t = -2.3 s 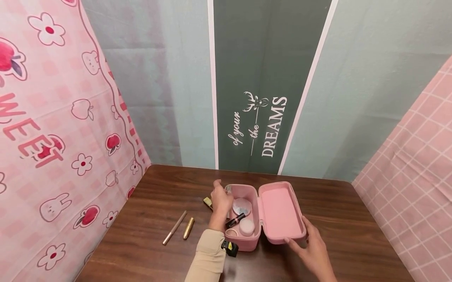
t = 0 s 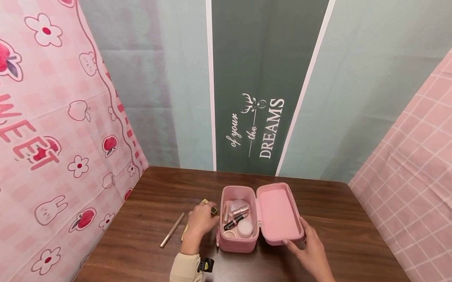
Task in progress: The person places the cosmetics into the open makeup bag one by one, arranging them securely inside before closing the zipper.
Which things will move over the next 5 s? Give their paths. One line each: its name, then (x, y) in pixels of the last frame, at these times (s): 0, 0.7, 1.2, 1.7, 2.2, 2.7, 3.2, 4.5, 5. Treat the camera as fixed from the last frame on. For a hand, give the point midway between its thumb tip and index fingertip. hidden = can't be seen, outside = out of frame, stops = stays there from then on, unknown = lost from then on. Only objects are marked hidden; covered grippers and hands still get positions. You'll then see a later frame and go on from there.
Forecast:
left hand: (220, 213) (214, 212) (211, 207) (210, 207) (210, 205) (210, 205) (209, 206) (208, 203) (213, 198)

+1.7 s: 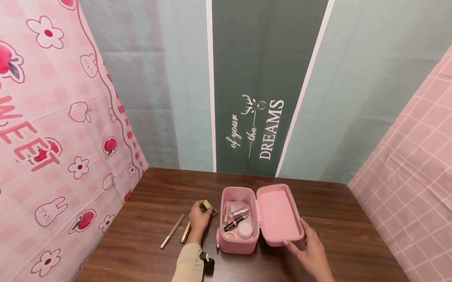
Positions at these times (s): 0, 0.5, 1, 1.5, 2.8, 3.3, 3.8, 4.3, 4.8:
square gold and black lipstick: (209, 207) (207, 204) (207, 204) (207, 204) (206, 202) (212, 201) (219, 202) (224, 199) (228, 197)
left hand: (210, 208) (210, 206) (210, 206) (209, 207) (208, 204) (213, 199) (219, 198) (224, 196) (229, 192)

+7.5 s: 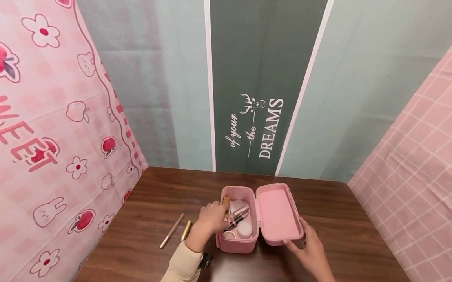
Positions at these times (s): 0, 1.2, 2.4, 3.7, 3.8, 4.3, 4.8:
left hand: (232, 218) (208, 224) (196, 228) (191, 233) (191, 233) (192, 233) (194, 228)

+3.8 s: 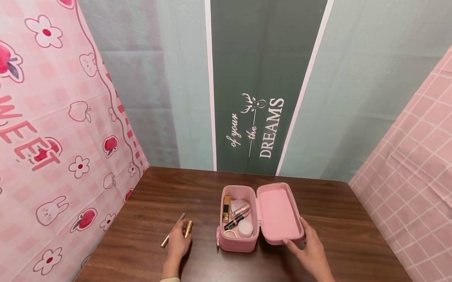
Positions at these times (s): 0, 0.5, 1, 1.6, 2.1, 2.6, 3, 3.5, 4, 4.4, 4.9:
round gold cosmetic tube: (189, 229) (191, 229) (193, 224) (199, 219) (204, 216) (210, 213) (213, 210) (219, 202) (224, 198) (226, 200) (226, 201)
left hand: (193, 232) (193, 231) (196, 226) (202, 223) (207, 220) (212, 215) (215, 213) (220, 204) (224, 198) (226, 200) (228, 203)

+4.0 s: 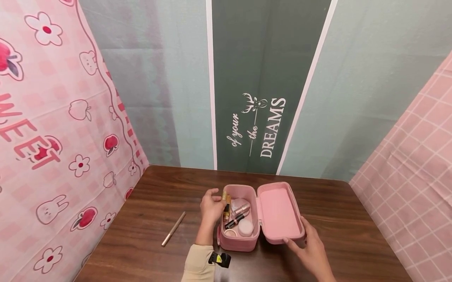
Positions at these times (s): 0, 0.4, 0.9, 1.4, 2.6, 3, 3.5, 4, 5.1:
round gold cosmetic tube: (225, 197) (227, 200) (227, 201) hidden (235, 229) stops
left hand: (225, 198) (227, 200) (229, 203) (231, 208) (234, 219) (226, 217) (215, 226) (205, 228) (186, 230)

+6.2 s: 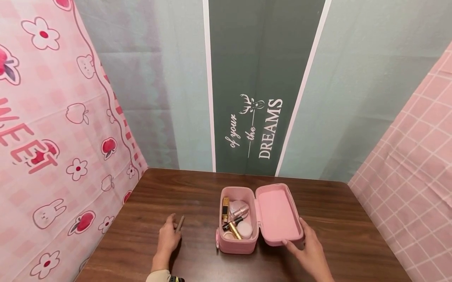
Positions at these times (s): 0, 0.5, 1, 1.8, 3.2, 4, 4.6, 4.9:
slim rose-gold makeup pencil: (179, 226) (178, 225) (182, 225) (202, 227) (224, 220) (227, 219) (230, 222) (230, 222)
left hand: (179, 225) (178, 223) (184, 223) (203, 219) (225, 205) (225, 203) (228, 210) (230, 230)

